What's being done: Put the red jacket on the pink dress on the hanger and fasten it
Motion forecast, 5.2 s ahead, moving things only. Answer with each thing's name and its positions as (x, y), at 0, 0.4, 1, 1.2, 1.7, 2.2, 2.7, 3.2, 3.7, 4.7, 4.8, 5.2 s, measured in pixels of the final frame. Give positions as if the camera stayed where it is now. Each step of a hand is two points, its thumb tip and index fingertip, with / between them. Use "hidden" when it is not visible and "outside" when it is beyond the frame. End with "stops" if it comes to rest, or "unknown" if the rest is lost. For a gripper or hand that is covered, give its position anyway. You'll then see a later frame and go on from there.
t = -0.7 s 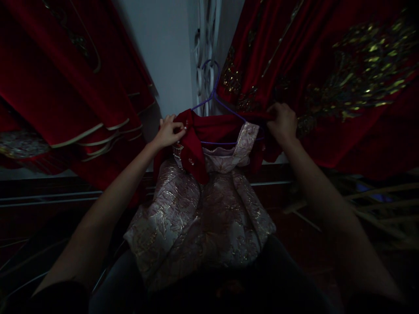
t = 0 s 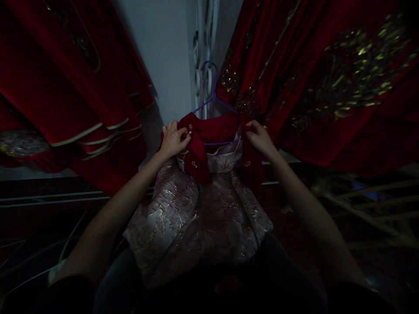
left hand: (191, 136)/(187, 138) (188, 135)/(186, 138) (205, 155)/(201, 159) (210, 153)/(204, 150) (208, 155)/(211, 147) (207, 154)/(209, 146) (214, 150)/(212, 147) (212, 150)/(213, 149) (216, 147)/(217, 146) (218, 168)/(214, 159) (217, 167)/(213, 160) (218, 169)/(216, 166)
right hand: (247, 134)/(245, 129) (218, 146)/(216, 141) (214, 154)/(214, 147) (214, 153)/(218, 144) (217, 147)/(217, 142) (216, 146)/(214, 142) (219, 146)/(213, 141) (216, 148)/(215, 141) (216, 154)/(218, 136) (231, 159)/(229, 156) (227, 163)/(225, 160) (215, 176)/(217, 168)

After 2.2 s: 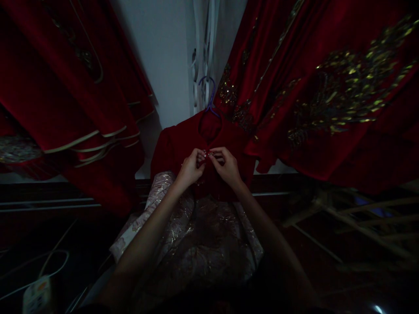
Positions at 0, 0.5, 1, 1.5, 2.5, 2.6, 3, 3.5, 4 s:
left hand: (203, 165)/(205, 157) (210, 160)/(208, 158) (208, 160)/(209, 159) (212, 157)/(213, 156) (213, 179)/(210, 169) (212, 178)/(209, 170) (213, 180)/(212, 177) (193, 171)/(187, 164) (193, 170)/(189, 163)
right hand: (212, 157)/(210, 152) (214, 156)/(208, 151) (212, 159)/(211, 151) (212, 164)/(214, 146) (226, 171)/(224, 168) (222, 175)/(220, 171) (210, 188)/(212, 179) (216, 189)/(213, 186) (205, 180)/(204, 175)

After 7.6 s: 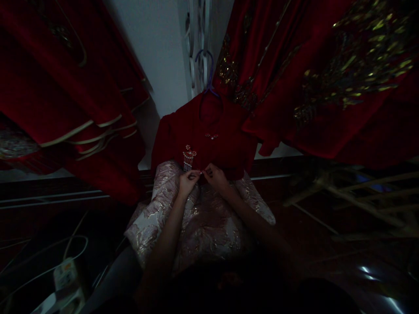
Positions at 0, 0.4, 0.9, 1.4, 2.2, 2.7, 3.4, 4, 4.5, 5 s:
left hand: (200, 176)/(200, 173) (201, 176)/(202, 171) (203, 176)/(203, 171) (204, 175)/(203, 173) (198, 164)/(202, 166) (196, 151)/(197, 150) (193, 151)/(199, 149) (209, 128)/(212, 128) (217, 137)/(217, 134) (213, 134)/(216, 132)
right hand: (205, 173)/(205, 172) (219, 181)/(217, 174) (208, 175)/(204, 169) (207, 175)/(205, 170) (211, 178)/(209, 172) (214, 176)/(212, 172) (218, 176)/(215, 173) (222, 181)/(220, 179) (225, 179)/(222, 177) (226, 175)/(224, 173)

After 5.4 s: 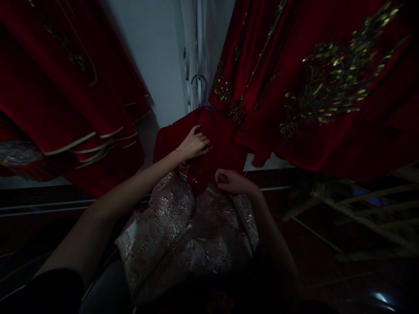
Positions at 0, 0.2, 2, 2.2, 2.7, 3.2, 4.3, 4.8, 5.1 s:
red jacket: (203, 149) (204, 150) (178, 155) (172, 165) (156, 178) stops
pink brocade dress: (194, 228) (194, 228) (194, 228) (194, 214) (195, 211) (198, 213) (200, 221) (198, 220) (198, 218)
purple plastic hanger: (203, 106) (203, 106) (203, 106) (203, 106) (203, 106) (203, 106) (194, 127) (194, 126) (198, 125)
left hand: (208, 151)/(207, 147) (209, 150)/(210, 149) (165, 140)/(163, 139) (163, 137)/(164, 142) (166, 131)/(171, 135) (161, 136)/(158, 140) (205, 170)/(206, 171) (202, 168)/(205, 170) (212, 164)/(214, 166)
right hand: (220, 186)/(217, 184) (222, 186)/(219, 184) (237, 141)/(238, 141) (243, 136)/(241, 138) (237, 133)/(237, 135) (249, 128)/(251, 130) (256, 150)/(257, 151) (256, 145)/(257, 146) (241, 130)/(242, 130)

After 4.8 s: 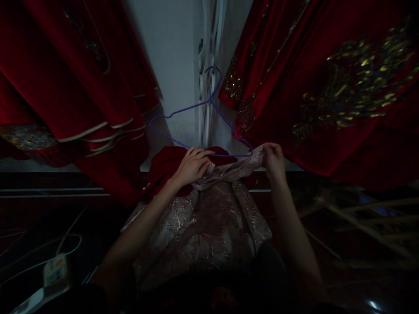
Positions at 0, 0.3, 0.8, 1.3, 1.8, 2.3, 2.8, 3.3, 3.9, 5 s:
red jacket: (167, 168) (167, 168) (167, 168) (167, 168) (167, 168) (164, 175) (184, 139) (183, 141) (189, 142) (200, 145)
pink brocade dress: (204, 215) (204, 213) (207, 208) (203, 207) (204, 206) (204, 208) (202, 208) (201, 215) stops
purple plastic hanger: (207, 120) (210, 120) (215, 117) (215, 116) (213, 118) (213, 117) (214, 116) (212, 114) (212, 112) (215, 110)
left hand: (210, 164)/(212, 166) (220, 161)/(221, 163) (179, 132)/(182, 134) (162, 129)/(165, 130) (166, 126)/(167, 128) (150, 163)/(154, 161) (197, 105)/(194, 106) (187, 111)/(184, 118) (185, 125)/(185, 125) (191, 129)/(190, 128)
right hand: (266, 145)/(266, 146) (253, 128)/(253, 129) (252, 121)/(251, 122) (250, 121)/(251, 122) (247, 122)/(249, 125) (245, 123)/(247, 125) (245, 126)/(249, 129) (214, 135)/(217, 138) (226, 129)/(232, 125) (262, 135)/(263, 129)

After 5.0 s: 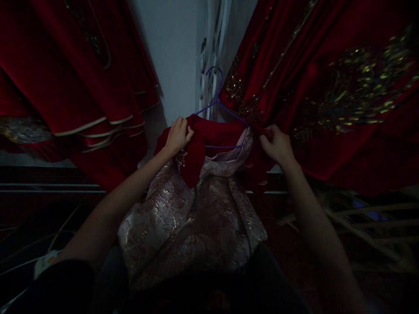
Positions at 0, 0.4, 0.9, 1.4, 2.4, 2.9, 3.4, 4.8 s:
left hand: (191, 128)/(190, 127) (189, 127)/(187, 127) (186, 135)/(181, 132) (207, 151)/(205, 144) (208, 153)/(207, 153) (210, 154)/(210, 154) (213, 152)/(213, 151) (192, 161)/(186, 156)
right hand: (262, 136)/(262, 130) (215, 146)/(212, 139) (239, 141)/(241, 128) (211, 153)/(210, 141) (213, 149)/(211, 144) (212, 151)/(212, 144) (214, 156)/(218, 143) (207, 177)/(210, 169)

